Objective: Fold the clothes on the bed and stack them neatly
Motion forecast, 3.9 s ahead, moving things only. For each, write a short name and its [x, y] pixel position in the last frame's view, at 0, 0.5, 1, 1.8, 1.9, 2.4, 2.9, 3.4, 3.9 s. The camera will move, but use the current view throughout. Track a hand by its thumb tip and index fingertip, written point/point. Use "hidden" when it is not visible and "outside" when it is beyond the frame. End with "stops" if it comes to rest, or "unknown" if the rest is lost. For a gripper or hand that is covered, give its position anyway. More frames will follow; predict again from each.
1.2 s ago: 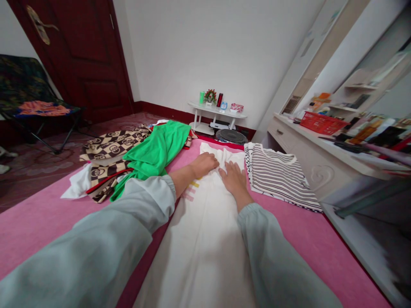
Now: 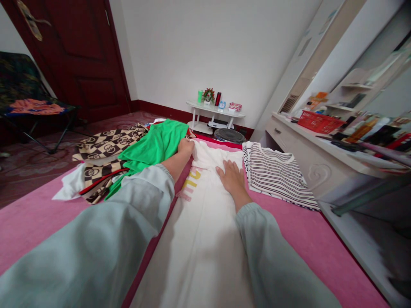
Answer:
white T-shirt with yellow and pink lettering: [205, 214] [205, 214] [205, 213] [209, 214] [209, 214] [208, 214] [208, 213] [215, 210] [217, 207]
left hand: [197, 143]/[195, 144] [205, 149]/[201, 145] [204, 151]/[197, 145] [230, 174]/[233, 156] [227, 173]/[228, 164] [211, 170]/[208, 171] [213, 178]/[211, 168] [216, 175]/[215, 167] [216, 175]/[215, 167]
right hand: [218, 168]/[224, 161] [219, 167]/[224, 160] [208, 178]/[203, 171] [233, 159]/[233, 154] [229, 163]/[235, 155] [226, 169]/[222, 167] [217, 169]/[222, 161] [218, 159]/[222, 152] [215, 159]/[215, 152]

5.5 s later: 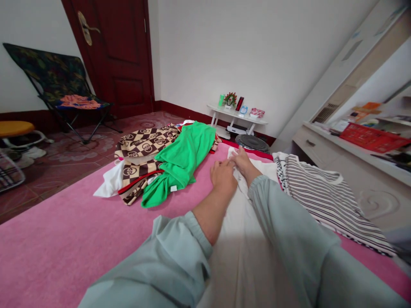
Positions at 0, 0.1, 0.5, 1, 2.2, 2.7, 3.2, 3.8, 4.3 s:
white T-shirt with yellow and pink lettering: [241, 221] [240, 220] [250, 223] [247, 244] outside hidden [280, 246] [248, 223] [248, 223]
left hand: [229, 174]/[233, 167] [231, 175]/[233, 170] [232, 174]/[226, 164] [225, 191]/[217, 174] outside unknown

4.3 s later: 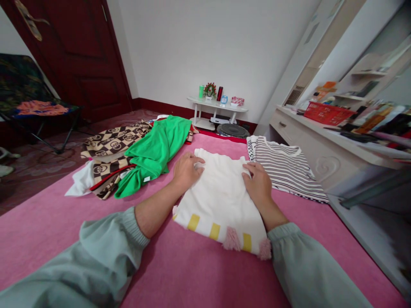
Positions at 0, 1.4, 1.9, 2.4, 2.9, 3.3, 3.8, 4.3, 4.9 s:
white T-shirt with yellow and pink lettering: [221, 198] [219, 188] [222, 198] [220, 202] [219, 201] [221, 197] [222, 200] [223, 204] [222, 195]
left hand: [202, 169]/[204, 162] [216, 190]/[217, 174] [182, 203]/[187, 193] [180, 209]/[178, 217] [185, 207]/[186, 204] [186, 215]/[188, 208] [183, 227]/[189, 220] [181, 235]/[181, 226] [229, 214]/[223, 191]
right hand: [246, 173]/[242, 166] [221, 179]/[223, 167] [273, 220]/[263, 205] [266, 236]/[263, 234] [261, 236]/[256, 220] [267, 233]/[261, 224] [266, 239]/[260, 233] [278, 240]/[270, 233] [232, 248]/[236, 213]

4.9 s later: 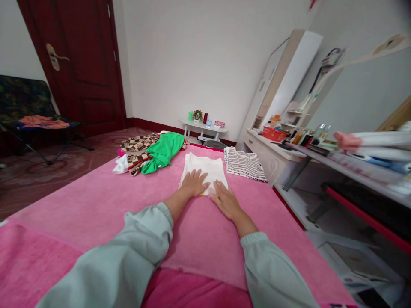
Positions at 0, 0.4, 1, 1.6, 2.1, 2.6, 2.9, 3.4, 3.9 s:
white T-shirt with yellow and pink lettering: [205, 174] [204, 172] [205, 182] [204, 181] [204, 181] [204, 182] [204, 181] [204, 178] [206, 174]
left hand: [209, 184]/[206, 175] [209, 176]/[207, 173] [204, 170]/[207, 165] [191, 160]/[191, 155] [187, 159]/[190, 157] [209, 170]/[207, 163] [205, 166]/[199, 160] [202, 171]/[195, 164] [204, 177]/[202, 172]
right hand: [210, 195]/[213, 183] [213, 182]/[209, 181] [210, 168]/[209, 165] [219, 166]/[217, 163] [218, 164]/[216, 162] [208, 167]/[209, 162] [209, 166]/[216, 163] [211, 170]/[218, 166] [214, 179]/[217, 174]

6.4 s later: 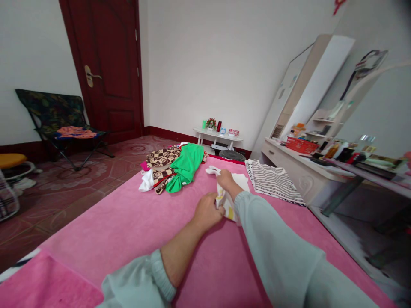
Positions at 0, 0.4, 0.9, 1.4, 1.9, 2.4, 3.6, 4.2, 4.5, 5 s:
white T-shirt with yellow and pink lettering: [228, 192] [219, 167] [238, 215] [231, 215] stops
left hand: [218, 206]/[219, 203] [231, 188]/[233, 185] [286, 288]/[276, 267] [211, 196]/[212, 197] [202, 179]/[204, 173] [208, 174]/[206, 176] [214, 195]/[212, 186] [216, 187]/[211, 180] [222, 193]/[218, 186] [223, 194]/[218, 184]
right hand: [218, 174]/[217, 173] [234, 161]/[234, 160] [264, 200]/[260, 196] [234, 212]/[232, 213] [233, 210]/[232, 211] [234, 210]/[232, 211] [234, 210]/[232, 211] [234, 210]/[232, 210] [233, 211]/[231, 210] [252, 206]/[248, 198]

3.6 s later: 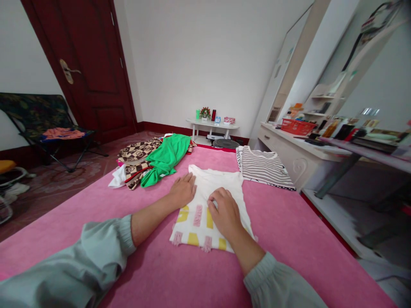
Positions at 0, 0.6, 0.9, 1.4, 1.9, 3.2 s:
white T-shirt with yellow and pink lettering: [213, 205] [211, 205] [211, 206] [214, 207] [214, 206] [230, 211]
left hand: [195, 186]/[195, 177] [199, 178]/[195, 171] [204, 183]/[202, 176] [206, 184]/[202, 175] [196, 197]/[187, 184] [220, 190]/[226, 186]
right hand: [212, 201]/[210, 202] [212, 201]/[211, 201] [212, 202]/[210, 201] [235, 195]/[232, 187] [240, 200]/[247, 204] [229, 197]/[233, 186]

